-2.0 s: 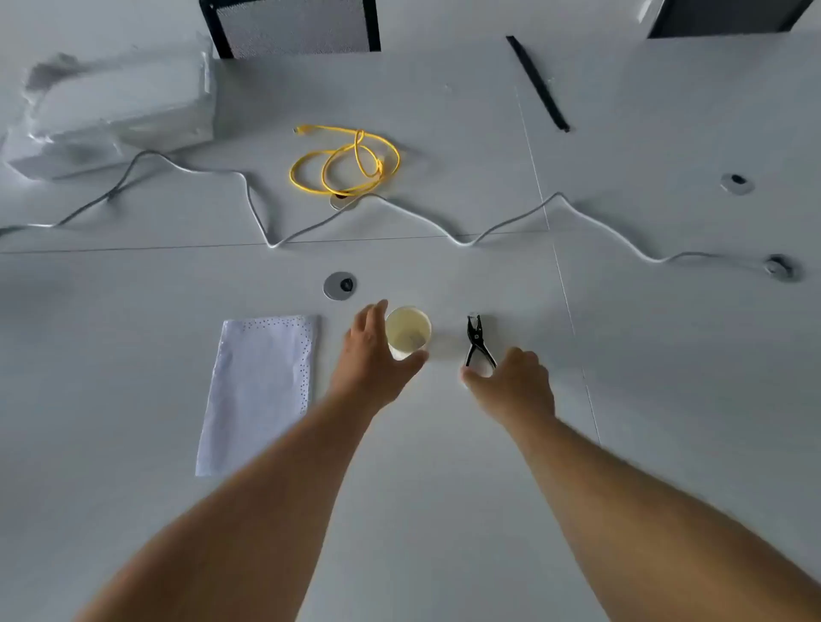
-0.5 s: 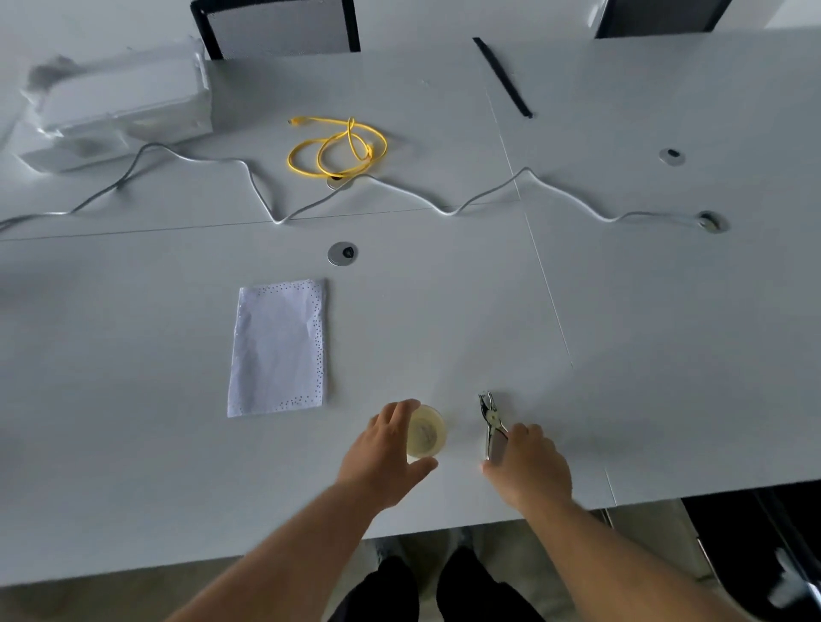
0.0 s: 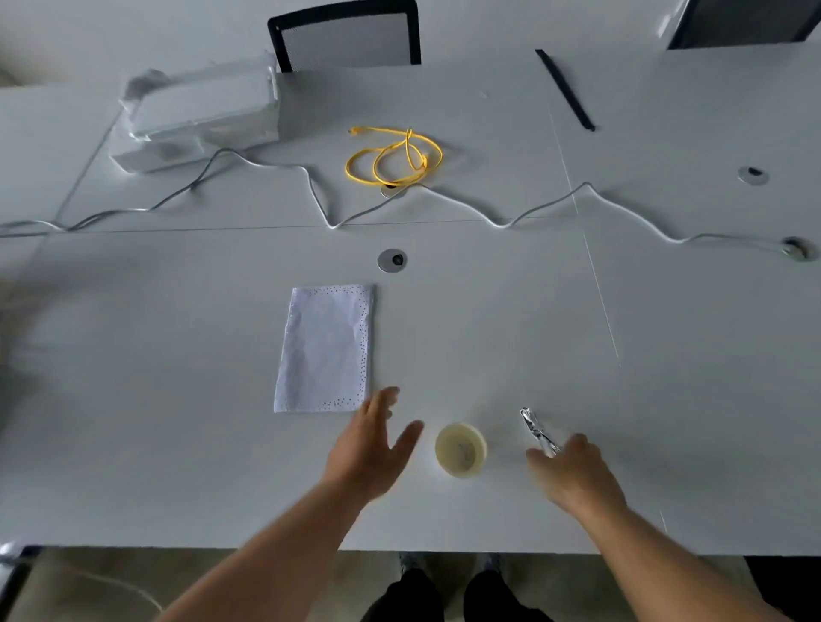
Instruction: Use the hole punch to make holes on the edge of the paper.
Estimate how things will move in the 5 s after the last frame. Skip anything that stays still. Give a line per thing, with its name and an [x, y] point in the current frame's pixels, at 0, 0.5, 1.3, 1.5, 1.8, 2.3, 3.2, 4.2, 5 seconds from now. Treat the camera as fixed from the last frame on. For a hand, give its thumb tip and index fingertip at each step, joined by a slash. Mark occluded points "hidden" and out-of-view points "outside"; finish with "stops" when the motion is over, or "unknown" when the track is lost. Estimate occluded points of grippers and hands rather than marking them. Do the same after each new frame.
metal hole punch: [540, 432] [500, 372] [429, 253] [439, 270] [499, 398] [624, 530] [457, 553] [469, 550] [469, 512]
white paper with punched edges: [326, 348] [328, 348] [363, 250] [374, 262] [411, 356] [398, 434] [361, 421] [374, 425] [397, 398]
left hand: [419, 420]/[398, 389] [309, 396]/[276, 385] [379, 326]/[371, 308] [388, 334]/[386, 319] [347, 444]/[369, 450] [376, 543]/[388, 540] [354, 524]/[365, 524] [362, 534]/[372, 522] [392, 486]/[399, 478]
right hand: [534, 452]/[565, 458] [501, 389]/[519, 397] [410, 273]/[404, 284] [434, 299]/[448, 304] [488, 412]/[512, 432] [553, 522]/[569, 518] [449, 577]/[443, 572] [454, 559]/[459, 577] [464, 528]/[470, 540]

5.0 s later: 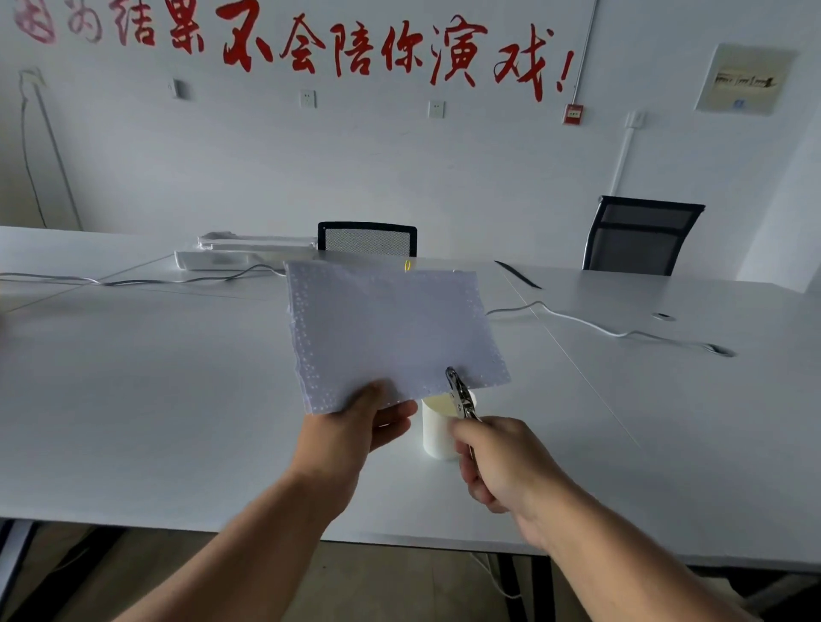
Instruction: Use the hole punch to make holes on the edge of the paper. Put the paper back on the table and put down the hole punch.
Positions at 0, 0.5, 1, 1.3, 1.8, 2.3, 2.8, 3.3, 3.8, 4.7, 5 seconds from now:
metal hole punch: [463, 400] [464, 395] [486, 418] [474, 411] [469, 404] [483, 417] [468, 406] [480, 419] [479, 408] [522, 397] [547, 417]
white paper with punched edges: [391, 333] [402, 343] [408, 341] [409, 341] [412, 344] [410, 344] [413, 344] [412, 345] [341, 314] [276, 411] [272, 413]
left hand: [379, 386]/[389, 375] [392, 395]/[400, 377] [393, 397]/[401, 376] [394, 397]/[405, 376] [395, 399]/[406, 379] [400, 397]/[406, 379] [402, 396]/[409, 379] [401, 397]/[408, 378] [338, 361]/[342, 351] [261, 376]/[253, 373] [250, 384]/[237, 360]
right hand: [457, 434]/[465, 447] [465, 422]/[469, 439] [476, 419]/[474, 445] [466, 419]/[469, 445] [468, 424]/[472, 449] [474, 421]/[472, 449] [466, 425]/[467, 450] [471, 414]/[468, 450] [481, 413]/[495, 418] [518, 407]/[536, 423] [550, 429]/[567, 432]

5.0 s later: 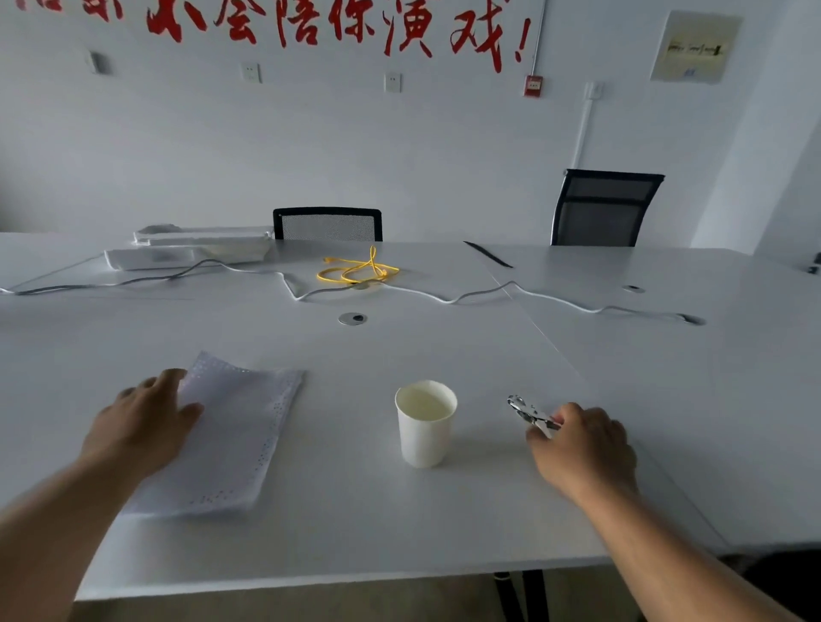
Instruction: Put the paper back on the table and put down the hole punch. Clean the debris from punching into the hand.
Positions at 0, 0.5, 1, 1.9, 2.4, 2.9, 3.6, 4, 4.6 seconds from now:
metal hole punch: [534, 414] [536, 424] [544, 429] [561, 438] stops
white paper with punched edges: [224, 436] [202, 449] stops
left hand: [195, 405]/[177, 377] [296, 430]/[289, 404] outside/[398, 621] [355, 538]/[412, 588] [323, 533]/[397, 586] [309, 539]/[381, 591] [367, 489]/[430, 531] [369, 302]/[413, 332] [462, 353]/[467, 367]
right hand: [536, 426]/[553, 426] [541, 440]/[564, 440] [515, 443]/[529, 423] [399, 514]/[375, 487] [346, 520]/[323, 507] [391, 551]/[368, 539] [462, 428]/[451, 458] [489, 432]/[484, 461] [482, 429]/[479, 465]

